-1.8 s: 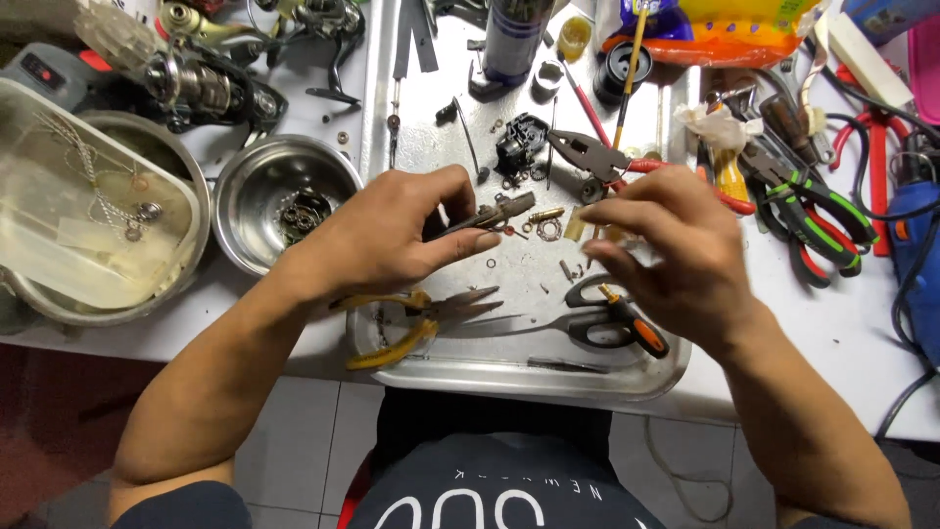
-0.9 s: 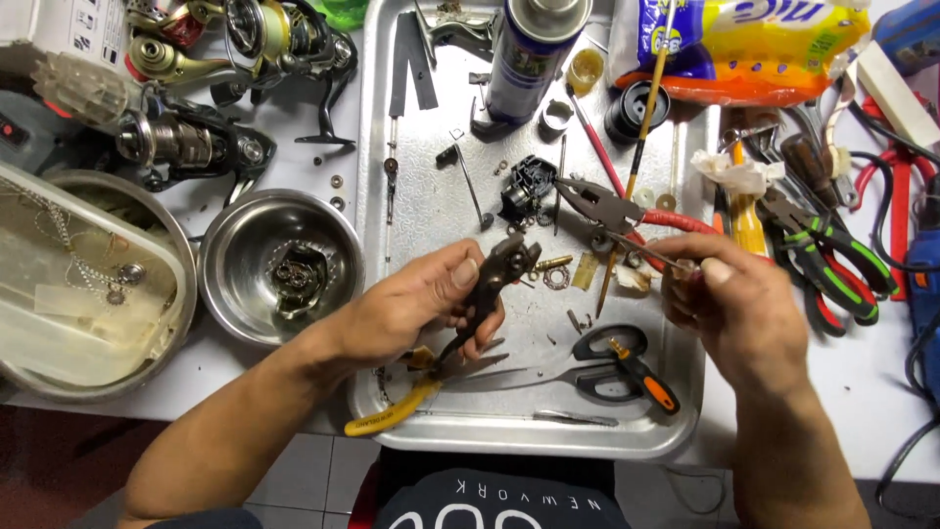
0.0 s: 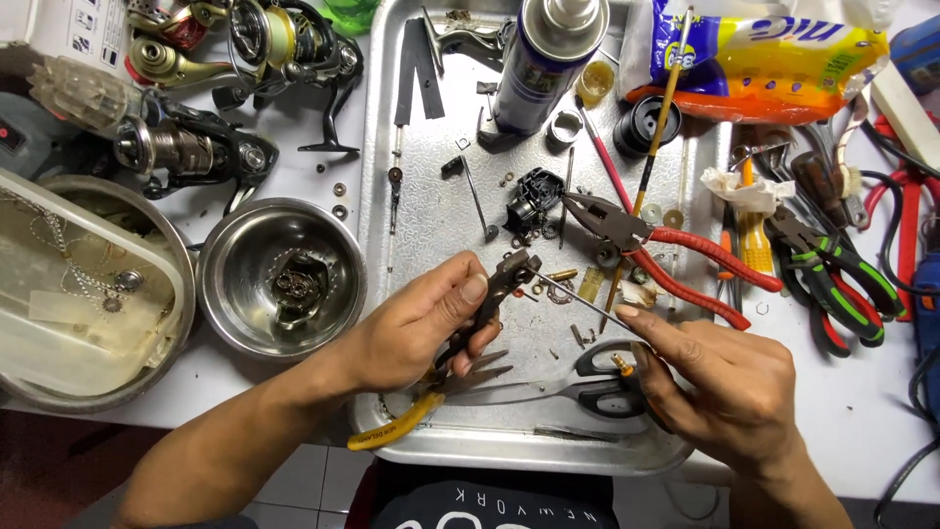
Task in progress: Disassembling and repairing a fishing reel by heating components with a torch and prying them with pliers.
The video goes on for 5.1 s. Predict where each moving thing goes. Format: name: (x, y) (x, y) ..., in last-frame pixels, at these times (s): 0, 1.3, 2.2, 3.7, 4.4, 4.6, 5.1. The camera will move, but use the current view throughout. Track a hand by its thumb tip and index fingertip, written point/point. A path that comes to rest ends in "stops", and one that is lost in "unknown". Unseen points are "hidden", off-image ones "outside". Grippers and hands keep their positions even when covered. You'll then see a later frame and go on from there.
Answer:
dark slip-joint pliers: (482, 304) (480, 303) (482, 323) (483, 324) (487, 275) (494, 279) (494, 285)
pink-handled screwdriver: (614, 317) (602, 317) (603, 316) (596, 309) (540, 278) (536, 261) (551, 277)
small round metal reel part: (526, 267) (514, 272) (526, 296) (531, 298) (517, 258) (525, 256) (525, 265)
left hand: (483, 287)/(474, 314) (483, 288)/(462, 319) (473, 293)/(483, 346) (475, 306)/(481, 349) (482, 293)/(457, 304) (484, 300)/(461, 305) (482, 301)/(467, 321)
right hand: (644, 343)/(626, 310) (627, 347)/(612, 313) (635, 340)/(605, 308) (641, 322)/(598, 300) (525, 292)/(566, 297) (520, 278)/(557, 296) (527, 279)/(531, 281)

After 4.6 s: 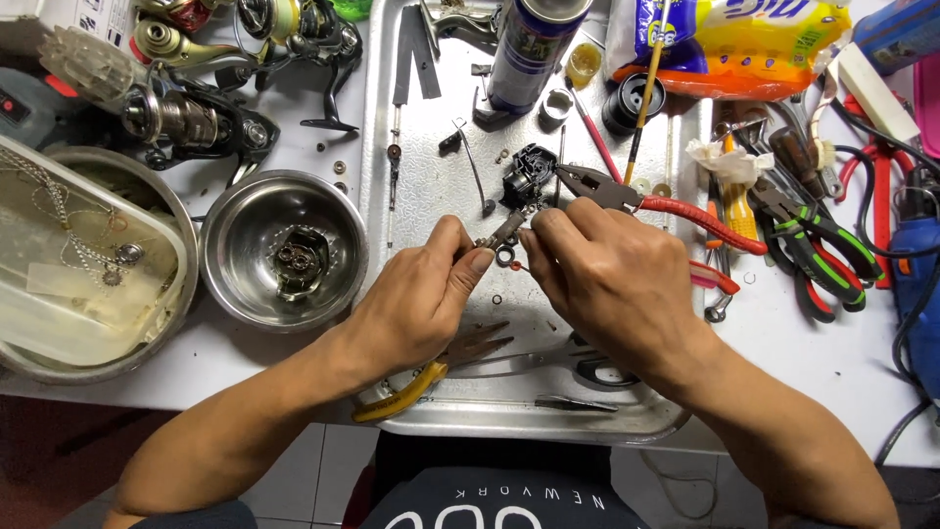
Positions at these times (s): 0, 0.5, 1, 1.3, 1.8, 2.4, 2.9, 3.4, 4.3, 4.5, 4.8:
dark slip-joint pliers: (496, 238) (497, 240) (490, 270) (487, 265) (487, 258) (495, 243) (497, 244) (490, 260) (495, 258) (496, 253) (505, 251)
pink-handled screwdriver: (538, 215) (554, 226) (572, 238) (557, 207) (549, 233) (527, 237) (673, 299) (539, 252) (535, 248) (702, 296) (531, 258)
small round metal reel part: (526, 215) (527, 219) (521, 236) (513, 233) (509, 224) (513, 230) (517, 230) (513, 224) (518, 240) (514, 242) (519, 251)
left hand: (487, 257)/(464, 267) (487, 253)/(471, 278) (479, 252)/(490, 281) (471, 244)/(483, 277) (476, 236)/(479, 268) (491, 252)/(478, 276) (493, 258)/(477, 279) (478, 242)/(489, 273) (495, 258)/(477, 287) (495, 258)/(473, 287) (499, 258)/(485, 295)
right hand: (522, 231)/(559, 248) (530, 229)/(533, 233) (555, 242)/(565, 236) (594, 225)/(561, 200) (564, 254)/(572, 242) (517, 245)/(557, 263) (518, 249)/(557, 281) (558, 264)/(554, 250) (553, 255)/(569, 263) (565, 244)/(563, 240) (540, 264)/(533, 285)

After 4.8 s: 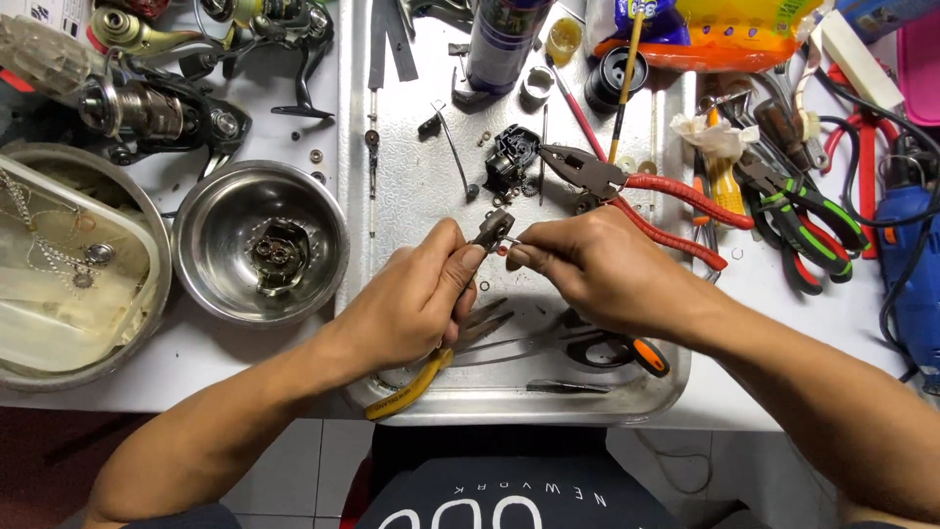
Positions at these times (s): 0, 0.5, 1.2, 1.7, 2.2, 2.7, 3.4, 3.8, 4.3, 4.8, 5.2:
dark slip-joint pliers: (488, 235) (483, 267) (463, 246) (474, 249) (479, 255) (486, 256) (486, 266) (487, 263) (476, 262) (479, 258) (472, 268)
pink-handled screwdriver: (514, 241) (545, 229) (619, 257) (625, 245) (722, 311) stops
small round metal reel part: (502, 235) (514, 243) (488, 210) (497, 214) (503, 223) (520, 236) hidden hidden hidden (514, 237) (512, 245)
left hand: (481, 242)/(470, 281) (479, 253)/(478, 302) (458, 222)/(451, 257) (468, 231)/(463, 261) (475, 238)/(477, 265) (485, 262)/(478, 280) (498, 286)/(482, 288) (496, 283)/(486, 285) (495, 278)/(485, 277) (489, 270)/(470, 283) (492, 286)/(459, 287)
right hand: (525, 247)/(518, 269) (546, 261)/(546, 264) (635, 284)/(613, 256) (625, 278)/(630, 250) (521, 261)/(550, 239) (516, 250)/(520, 217) (526, 258)/(522, 245) (530, 256)/(523, 236) (532, 250)/(525, 225) (556, 222)/(543, 198) (622, 201)/(649, 158)

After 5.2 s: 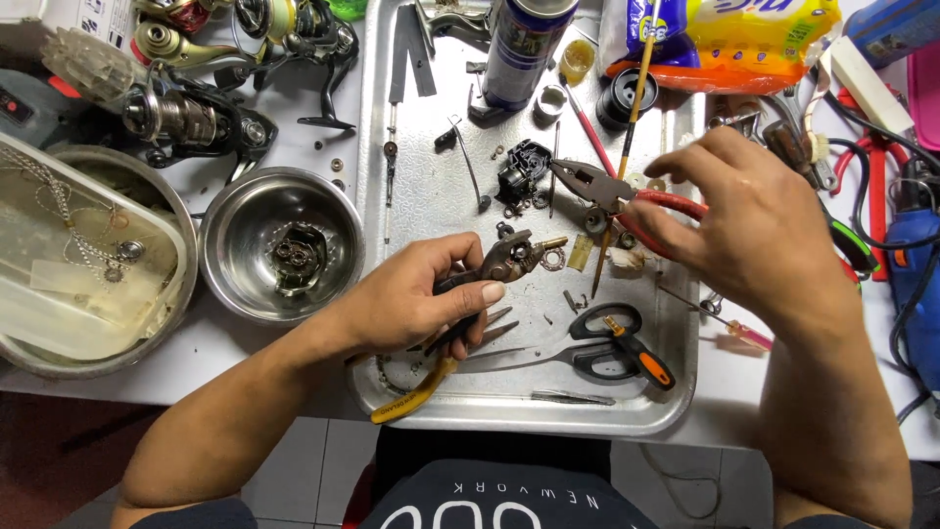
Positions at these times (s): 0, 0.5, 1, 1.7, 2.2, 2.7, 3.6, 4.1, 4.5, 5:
dark slip-joint pliers: (482, 275) (485, 280) (468, 297) (455, 292) (448, 236) (430, 264) stops
yellow-handled long-nose pliers: (444, 356) (444, 356) (444, 356) (444, 356) (444, 356) (444, 356) (432, 345) (399, 356) (389, 349) (409, 317)
small round metal reel part: (521, 254) (529, 260) (492, 292) (490, 321) stops
left hand: (500, 292)/(469, 293) (502, 304)/(477, 301) (445, 292)/(438, 291) (436, 282)/(422, 280) (399, 241)/(415, 240) (446, 317)/(418, 312) (425, 391)/(406, 361) (384, 394)/(407, 347) (377, 396)/(362, 376) (397, 345)/(361, 350)
right hand: (629, 215)/(657, 175) (636, 259)/(667, 184) (635, 252)/(667, 190) (649, 258)/(683, 196) (650, 257)/(673, 198) (652, 253)/(682, 194) (642, 259)/(662, 199) stops

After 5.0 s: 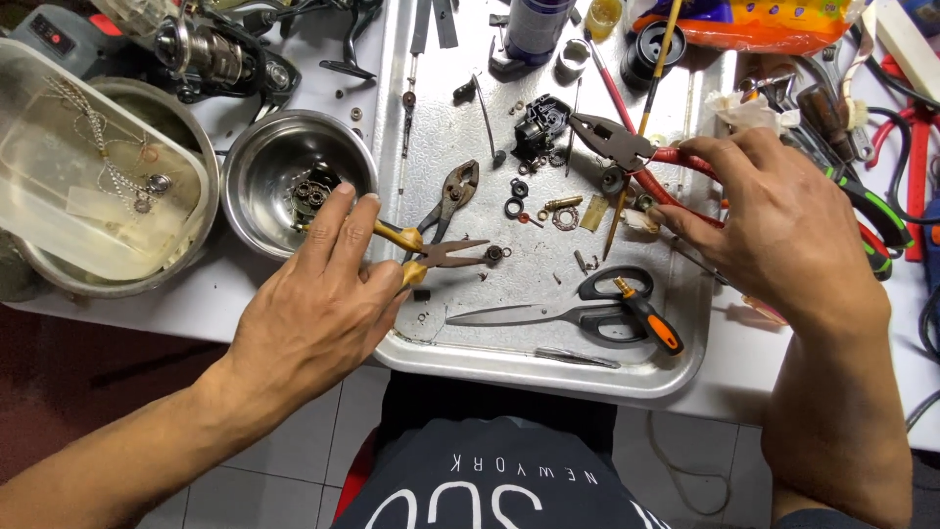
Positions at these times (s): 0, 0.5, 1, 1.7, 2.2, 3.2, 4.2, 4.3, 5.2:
yellow-handled long-nose pliers: (417, 256) (420, 260) (430, 270) (427, 270) (535, 228) (645, 243) (570, 232) (569, 232) (599, 196)
small round metal reel part: (493, 254) (493, 254) (493, 254) (493, 254) (493, 254) (493, 254) (493, 254) (493, 254) (512, 187)
left hand: (405, 283)/(370, 284) (407, 289)/(377, 284) (418, 303)/(387, 297) (424, 303)/(383, 304) (494, 286)/(507, 299) (526, 260)/(472, 260) (438, 187)/(404, 218) (439, 186)/(401, 217) (441, 188)/(425, 204)
right hand: (660, 215)/(676, 154) (659, 216)/(676, 155) (659, 214)/(681, 152) (663, 213)/(681, 153) (540, 267)/(510, 257) (648, 272)/(595, 200) (598, 217)/(558, 203) (597, 220)/(557, 204) (594, 184)/(609, 170)

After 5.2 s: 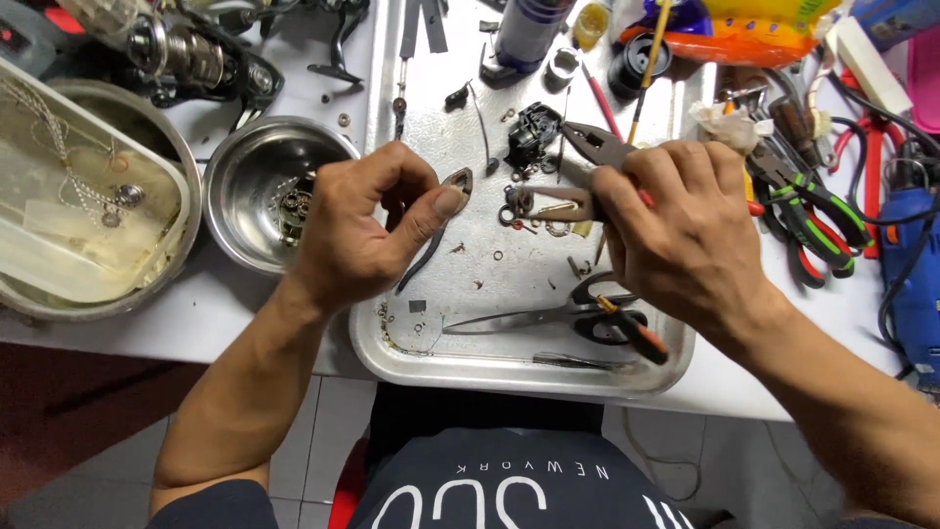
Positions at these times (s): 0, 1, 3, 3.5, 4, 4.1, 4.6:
yellow-handled long-nose pliers: (595, 204) (616, 223) (543, 204) (536, 209) (553, 221) (561, 225) (568, 206)
small round metal reel part: (520, 200) (580, 119) (551, 88) (548, 85) (578, 86) (583, 92) (582, 73)
blue gas canister torch: (891, 18) (891, 18) hidden hidden (917, 258) (886, 258) (849, 238)
left hand: (450, 201)/(430, 216) (637, 256)/(643, 176) (542, 292)/(596, 250) (536, 285)/(597, 247) (543, 289)/(602, 261) (550, 294)/(607, 272) (556, 281)/(611, 258)
right hand: (594, 194)/(607, 181) (586, 264)/(733, 115) unknown

